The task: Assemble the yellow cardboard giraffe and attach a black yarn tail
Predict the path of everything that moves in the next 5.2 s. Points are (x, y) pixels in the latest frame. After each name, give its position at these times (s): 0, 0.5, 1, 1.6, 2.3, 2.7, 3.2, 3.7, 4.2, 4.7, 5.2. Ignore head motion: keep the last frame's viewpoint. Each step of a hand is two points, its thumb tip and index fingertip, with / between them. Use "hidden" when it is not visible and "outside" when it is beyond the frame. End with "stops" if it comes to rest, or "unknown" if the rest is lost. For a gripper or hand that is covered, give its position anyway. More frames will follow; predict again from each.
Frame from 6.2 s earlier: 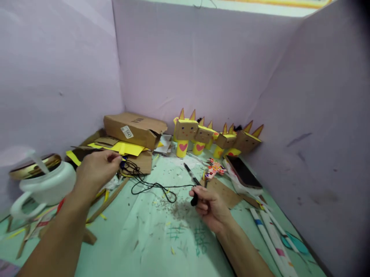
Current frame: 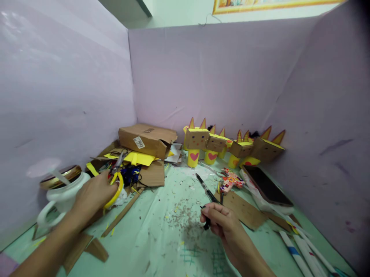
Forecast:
small looped black yarn bundle: (206, 222) (204, 224) (203, 240) (207, 246) (186, 211) (191, 215) (192, 206) (193, 205) (193, 209) (200, 227) (203, 228)
right hand: (201, 207)/(203, 215) (199, 210)/(200, 216) (196, 230)/(193, 232) (194, 236)/(194, 238) (198, 210)/(190, 210) (194, 219)/(195, 225) (197, 208)/(196, 210) (202, 212)/(200, 212) (207, 199)/(202, 193) (193, 214)/(188, 217) (195, 215)/(193, 220)

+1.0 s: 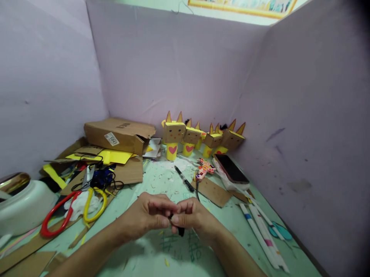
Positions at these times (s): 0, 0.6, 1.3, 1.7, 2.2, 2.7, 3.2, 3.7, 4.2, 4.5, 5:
small looped black yarn bundle: (178, 226) (181, 231) (163, 203) (167, 207) (168, 198) (170, 197) (170, 201) (176, 215) (178, 216) (181, 213) (179, 213)
left hand: (174, 224)/(181, 214) (176, 223)/(176, 223) (161, 192)/(156, 199) (165, 195)/(160, 201) (160, 190)/(159, 197) (160, 188)/(158, 195) (165, 192)/(163, 199) (170, 202)/(171, 208) (173, 204)/(174, 207) (166, 197)/(172, 193) (169, 201)/(170, 209)
right hand: (171, 219)/(169, 222) (169, 225)/(170, 226) (173, 201)/(167, 201) (169, 210)/(171, 215) (173, 199)/(173, 201) (178, 201)/(176, 202) (183, 189)/(178, 184) (169, 205)/(165, 209) (171, 206)/(170, 211) (173, 202)/(174, 208) (172, 202)/(172, 209)

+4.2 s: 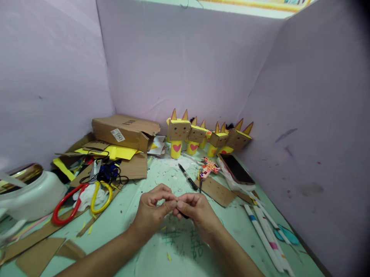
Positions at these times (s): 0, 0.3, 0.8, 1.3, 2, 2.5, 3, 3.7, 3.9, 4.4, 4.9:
small looped black yarn bundle: (182, 212) (184, 210) (183, 210) (181, 210) (184, 213) (183, 201) (182, 204) (180, 209) (179, 214) (173, 202) (170, 196)
left hand: (177, 201)/(178, 204) (170, 193)/(176, 190) (173, 198)/(174, 205) (171, 199)/(173, 207) (175, 205)/(174, 201) (172, 196)/(177, 196) (170, 199)/(182, 195) (177, 202)/(182, 199) (177, 205)/(180, 208) (169, 190)/(165, 198) (166, 185)/(163, 193)
right hand: (175, 202)/(174, 207) (177, 199)/(178, 204) (176, 198)/(175, 205) (176, 199)/(176, 206) (176, 204)/(176, 209) (181, 190)/(181, 193) (180, 193)/(180, 200) (174, 201)/(176, 209) (173, 205)/(173, 211) (176, 197)/(171, 199) (174, 196)/(172, 197)

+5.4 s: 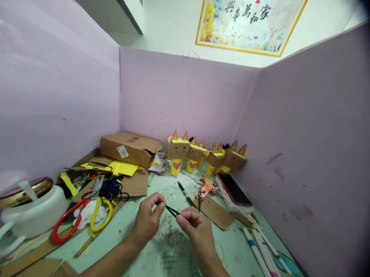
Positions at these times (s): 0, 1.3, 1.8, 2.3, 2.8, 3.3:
small looped black yarn bundle: (173, 212) (176, 222) (180, 222) (180, 206) (173, 237) (173, 229)
left hand: (166, 202)/(164, 209) (178, 221)/(175, 219) (179, 226)/(176, 225) (179, 223)/(172, 220) (171, 247)/(179, 241) (171, 230)/(177, 236)
right hand: (177, 216)/(179, 222) (177, 221)/(173, 211) (177, 222)/(172, 218) (179, 217)/(182, 226) (172, 239)/(176, 245) (173, 228)/(176, 235)

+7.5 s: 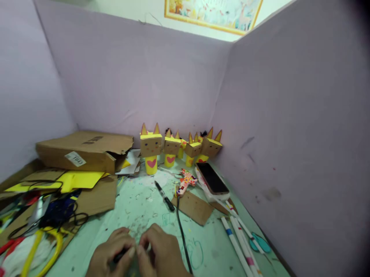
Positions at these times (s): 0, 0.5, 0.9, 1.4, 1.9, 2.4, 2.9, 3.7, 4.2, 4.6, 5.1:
small looped black yarn bundle: (120, 255) (127, 242) (133, 245) (127, 248) (136, 256) (124, 249) (131, 244) (123, 253) (100, 247) (78, 242) (46, 233)
yellow cardboard giraffe with pink hearts: (151, 149) (151, 149) (151, 149) (151, 149) (151, 149) (151, 149) (151, 149) (151, 149) (147, 148) (153, 150) (146, 185)
left hand: (135, 244)/(132, 257) (130, 243)/(125, 258) (134, 248)/(130, 262) (135, 246)/(132, 260) (134, 254)/(137, 271) (132, 246)/(129, 260) (132, 245)/(131, 258) (134, 245)/(125, 265) unknown
right hand: (136, 249)/(138, 250) (141, 235)/(139, 229) (135, 250)/(133, 241) (145, 230)/(146, 230) (140, 249)/(138, 257) (162, 214)/(163, 232) (135, 247)/(132, 239) (148, 205)/(165, 182) (134, 149)/(165, 140) (150, 151)/(171, 141) (164, 205)/(170, 165)

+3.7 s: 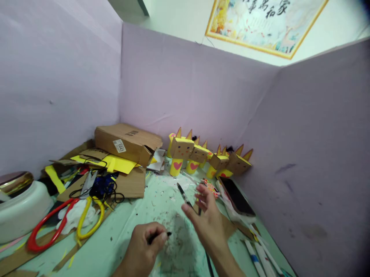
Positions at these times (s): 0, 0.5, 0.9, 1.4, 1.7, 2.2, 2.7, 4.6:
small looped black yarn bundle: (161, 235) (148, 223) (137, 213) (121, 198) (120, 192) (131, 201) hidden hidden
yellow cardboard giraffe with pink hearts: (180, 152) (177, 149) (184, 151) (181, 182) (179, 183) (181, 192) (178, 196) (178, 196)
right hand: (184, 200)/(197, 184) (168, 147)/(196, 145) (184, 152)/(203, 147) (205, 204)/(207, 169) (207, 206)/(207, 169) (216, 215)/(211, 176) (206, 234)/(203, 191) (190, 229)/(192, 211)

